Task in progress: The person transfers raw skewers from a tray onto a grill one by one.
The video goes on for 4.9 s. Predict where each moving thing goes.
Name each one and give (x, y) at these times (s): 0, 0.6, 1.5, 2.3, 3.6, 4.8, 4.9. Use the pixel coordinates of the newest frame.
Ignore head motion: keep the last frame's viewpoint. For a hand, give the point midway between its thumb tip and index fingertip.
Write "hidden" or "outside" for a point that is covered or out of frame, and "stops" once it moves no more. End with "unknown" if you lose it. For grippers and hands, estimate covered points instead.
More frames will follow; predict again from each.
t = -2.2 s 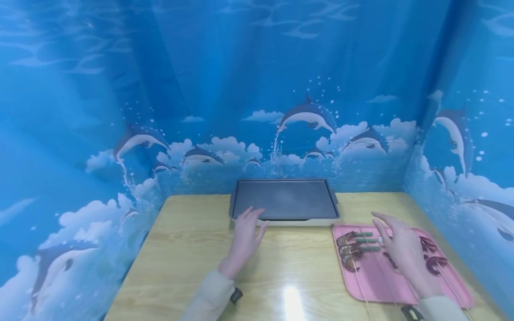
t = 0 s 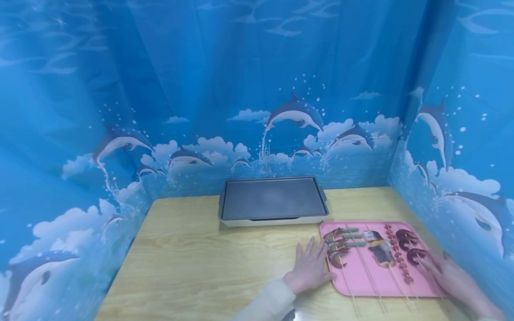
pink plastic tray: (384, 259) (373, 258) (355, 259) (341, 259) (316, 261) (297, 261) (294, 261)

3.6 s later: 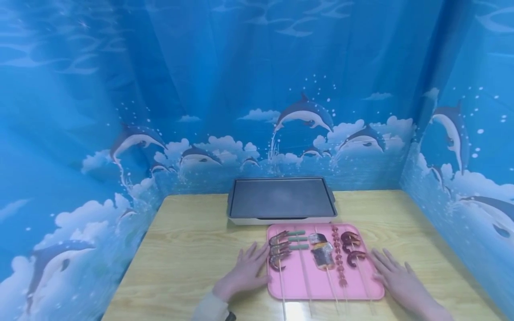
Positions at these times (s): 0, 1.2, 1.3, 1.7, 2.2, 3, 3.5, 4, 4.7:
pink plastic tray: (323, 261) (304, 261) (301, 261) (294, 261) (286, 261) stops
dark red octopus tentacle skewer: (353, 250) (353, 250) (353, 250) (353, 250) (353, 250) (353, 250) (313, 248) (315, 254) (314, 218)
left hand: (271, 263) (251, 263) (249, 262) (243, 263) (235, 262) (238, 257) (238, 258) unknown
right hand: (369, 264) (351, 266) (349, 266) (341, 266) (333, 266) (326, 270) (322, 276) (328, 281) (324, 244)

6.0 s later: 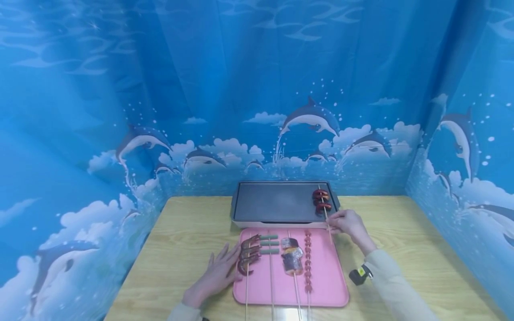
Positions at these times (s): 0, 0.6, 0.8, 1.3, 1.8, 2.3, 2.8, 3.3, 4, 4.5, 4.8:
skewer of small red meat pieces: (308, 261) (308, 261) (308, 261) (308, 261) (308, 261) (310, 262) (314, 261) (314, 254) (309, 200) stops
right hand: (329, 222) (335, 212) (336, 210) (322, 256) (311, 299) (310, 301) (321, 300) (326, 298) (312, 232) (313, 224) (313, 226)

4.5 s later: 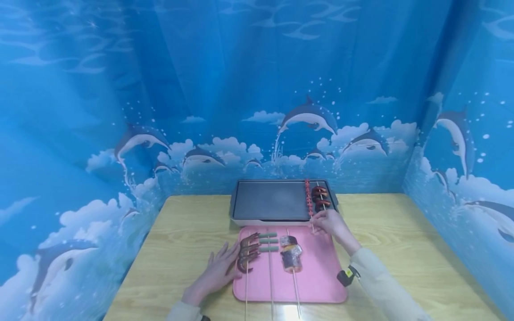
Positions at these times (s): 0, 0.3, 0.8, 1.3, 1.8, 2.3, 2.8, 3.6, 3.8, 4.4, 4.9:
silver fish chunk skewer: (291, 253) (291, 253) (291, 253) (291, 253) (291, 253) (290, 254) (291, 254) (292, 213) (292, 206) (295, 199) (297, 199)
right hand: (312, 222) (312, 223) (319, 207) (310, 227) (298, 279) (293, 287) (295, 289) (295, 241) (294, 231) (295, 218) (300, 221)

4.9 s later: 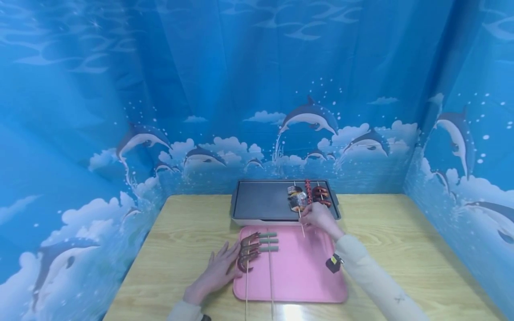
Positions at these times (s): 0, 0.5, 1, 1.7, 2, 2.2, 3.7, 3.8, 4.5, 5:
green vegetable skewer: (269, 242) (269, 242) (269, 242) (269, 241) (268, 240) (271, 238) (275, 193) stops
right hand: (301, 221) (295, 208) (283, 234) (267, 276) (269, 277) (272, 276) (277, 218) (278, 217) (280, 216) (292, 201)

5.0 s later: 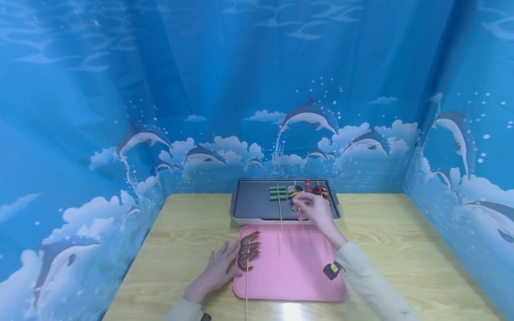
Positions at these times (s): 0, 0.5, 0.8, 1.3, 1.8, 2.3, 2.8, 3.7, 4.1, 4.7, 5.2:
brown shrimp skewer: (249, 251) (249, 251) (249, 251) (249, 251) (249, 251) (249, 251) (250, 251) (248, 233) (248, 207) (253, 199) (254, 198)
right hand: (293, 200) (321, 218) (335, 232) (331, 251) (324, 259) stops

